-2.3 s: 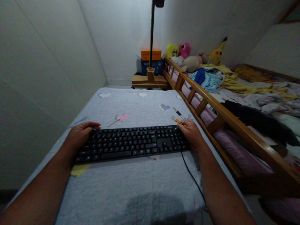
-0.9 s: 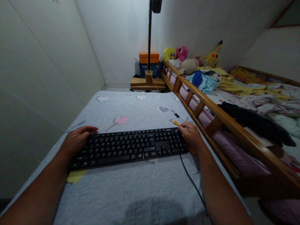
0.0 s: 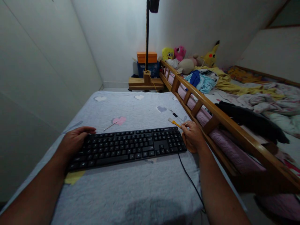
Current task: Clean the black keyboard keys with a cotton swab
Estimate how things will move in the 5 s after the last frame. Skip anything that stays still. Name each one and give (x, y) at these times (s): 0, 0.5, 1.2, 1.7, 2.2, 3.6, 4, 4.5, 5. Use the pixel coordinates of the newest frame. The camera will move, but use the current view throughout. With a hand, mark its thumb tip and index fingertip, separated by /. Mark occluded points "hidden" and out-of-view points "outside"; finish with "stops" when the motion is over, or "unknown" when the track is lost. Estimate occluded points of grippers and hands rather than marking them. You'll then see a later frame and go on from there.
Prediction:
right hand: (181, 126)/(181, 129) (182, 126)/(182, 130) (182, 127)/(181, 130) (185, 131)/(182, 133) stops

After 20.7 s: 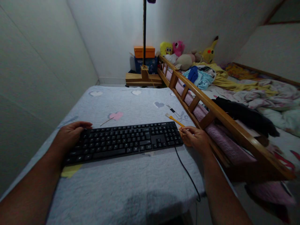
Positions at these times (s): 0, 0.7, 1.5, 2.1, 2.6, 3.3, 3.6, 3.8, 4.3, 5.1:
cotton swab: (181, 131) (183, 131) (183, 132) (182, 134) (183, 134) (185, 135) stops
right hand: (183, 129)/(180, 130) (183, 131)/(180, 131) (183, 131)/(179, 129) (184, 131)/(181, 133) (184, 131)/(182, 133) (186, 133)/(185, 139) (186, 133)/(184, 137) (185, 131)/(182, 133) (185, 131)/(183, 135) (185, 133)/(185, 139)

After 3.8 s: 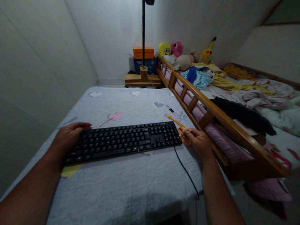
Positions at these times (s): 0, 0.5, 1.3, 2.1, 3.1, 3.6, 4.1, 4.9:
cotton swab: (182, 134) (183, 135) (183, 136) (183, 135) (184, 138) (183, 140) (184, 140) (179, 140)
right hand: (183, 131)/(181, 133) (183, 131)/(182, 134) (183, 132)/(184, 138) (185, 133)/(182, 134) (183, 137)/(183, 142) (183, 137)/(182, 142) (184, 136)/(183, 140) (178, 135)/(180, 142)

